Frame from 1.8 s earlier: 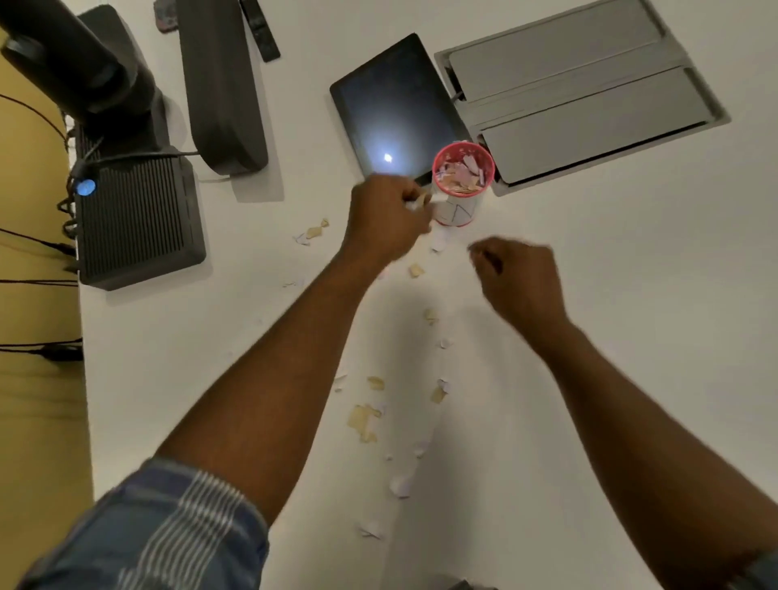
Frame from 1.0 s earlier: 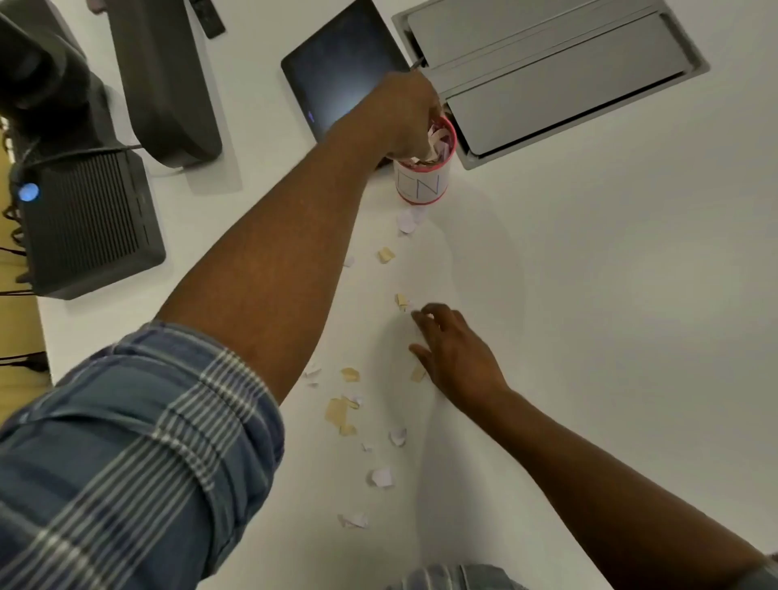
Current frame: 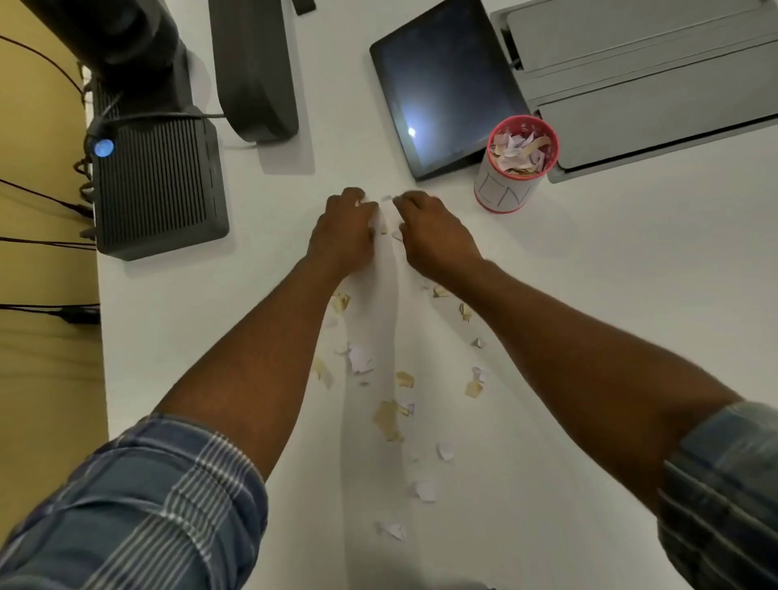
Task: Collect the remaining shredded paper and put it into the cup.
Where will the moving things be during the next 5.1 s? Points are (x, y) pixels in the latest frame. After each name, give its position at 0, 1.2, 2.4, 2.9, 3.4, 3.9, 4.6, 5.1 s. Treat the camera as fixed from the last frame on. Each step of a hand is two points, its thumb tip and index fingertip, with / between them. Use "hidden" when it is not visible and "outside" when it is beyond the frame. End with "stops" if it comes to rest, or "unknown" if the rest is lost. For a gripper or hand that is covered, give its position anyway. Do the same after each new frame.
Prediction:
bunch of paper scraps: (397, 234) (421, 339) (495, 283) (502, 217) (509, 157) hidden hidden hidden
bunch of paper scraps: (388, 417) (366, 381) (368, 381) (368, 388) (398, 340) (541, 137) (549, 154) hidden
bunch of paper scraps: (475, 384) (475, 384) (475, 384) (475, 384) (475, 384) (475, 384) (478, 388) (423, 404)
left hand: (369, 228)/(370, 203) (373, 395)/(312, 331) (370, 387)/(370, 383) (370, 394)/(367, 390) (402, 345)/(402, 340) (521, 141)/(512, 148) (548, 155)/(527, 132) (354, 340)/(354, 322)
right hand: (408, 226)/(398, 197) (412, 386)/(429, 310) (490, 270)/(493, 273) (512, 151)/(522, 145) (520, 157)/(527, 133) (544, 324)/(524, 307) (483, 376)/(491, 338) (444, 411)/(434, 385)

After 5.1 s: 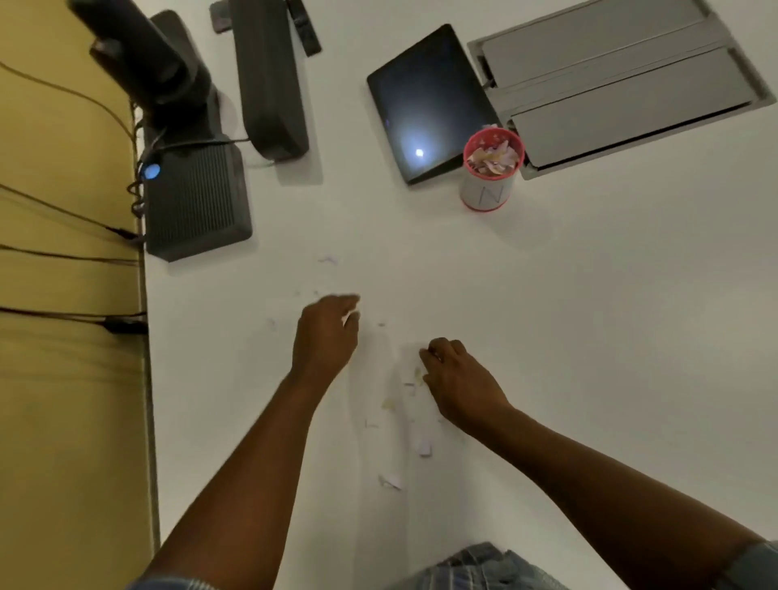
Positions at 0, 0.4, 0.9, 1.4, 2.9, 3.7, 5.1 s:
bunch of paper scraps: (418, 372) (422, 395) (414, 393) (399, 403) (431, 384) (489, 136) hidden
bunch of paper scraps: (390, 483) (390, 483) (394, 488) (373, 435) (376, 413) hidden hidden
left hand: (355, 314)/(355, 300) (339, 429)/(327, 401) (406, 493)/(379, 447) (381, 437)/(371, 423) (370, 425)/(375, 427) (400, 302)/(403, 298) (500, 155)/(511, 145)
right hand: (436, 377)/(427, 356) (451, 399)/(456, 362) (430, 466)/(438, 384) (408, 413)/(406, 380) (431, 380)/(428, 386) (492, 127)/(491, 138) (453, 322)/(450, 307)

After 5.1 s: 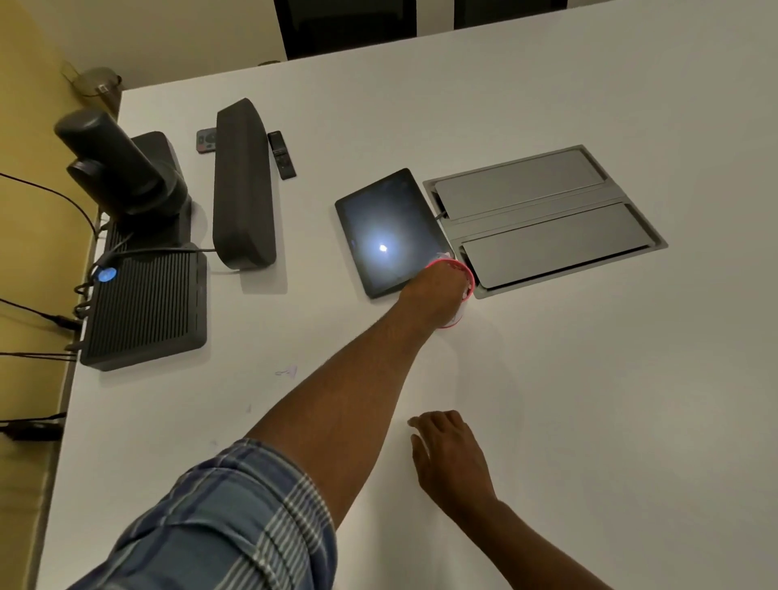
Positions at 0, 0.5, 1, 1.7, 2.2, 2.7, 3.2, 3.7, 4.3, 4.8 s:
bunch of paper scraps: (276, 431) (276, 431) (276, 431) hidden hidden (360, 493) (368, 474) (376, 453) (436, 282) (436, 283)
bunch of paper scraps: outside outside outside outside outside (316, 571) (308, 540) (301, 511) (309, 509) (313, 479)
left hand: (452, 285)/(462, 275) (339, 387)/(348, 371) (225, 469)/(214, 438) (265, 431)/(265, 421) (302, 517)/(310, 515) outside/(279, 535) (324, 563)/(327, 553) (306, 509)/(308, 502) (309, 512)/(314, 500) (325, 479)/(325, 469)
right hand: (413, 446)/(410, 429) (394, 439)/(386, 424) (335, 432)/(327, 417) (278, 430)/(279, 408) (353, 495)/(345, 488) (375, 487)/(386, 458) (355, 540)/(343, 529) (388, 457)/(382, 459) (440, 276)/(452, 266) (444, 290)/(451, 269)

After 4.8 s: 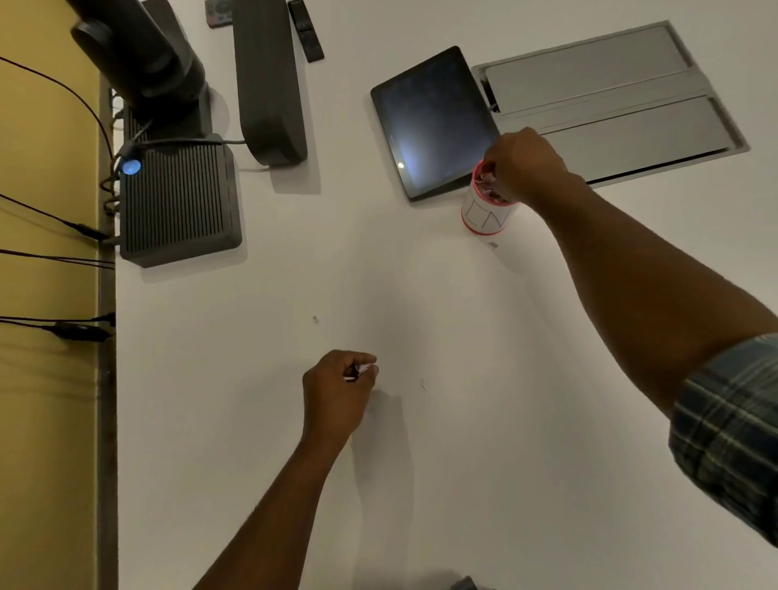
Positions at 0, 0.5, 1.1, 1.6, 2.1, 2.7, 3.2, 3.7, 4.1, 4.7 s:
bunch of paper scraps: (361, 369) (471, 200) (516, 182) hidden hidden hidden hidden hidden hidden hidden
left hand: (373, 368)/(373, 360) (480, 203)/(482, 190) (526, 175)/(515, 145) (325, 266)/(334, 252) (317, 321)/(321, 311) (359, 449)/(352, 430) (367, 476)/(374, 482) (347, 467)/(348, 459) (324, 464)/(320, 457) (399, 283)/(395, 281)
right hand: (497, 188)/(505, 165) (513, 254)/(509, 242) (487, 279)/(481, 277) (498, 263)/(497, 237) (433, 341)/(427, 323) (388, 426)/(366, 390) (397, 454)/(393, 452) (414, 416)/(407, 414) (441, 413)/(441, 409) (500, 231)/(504, 219)

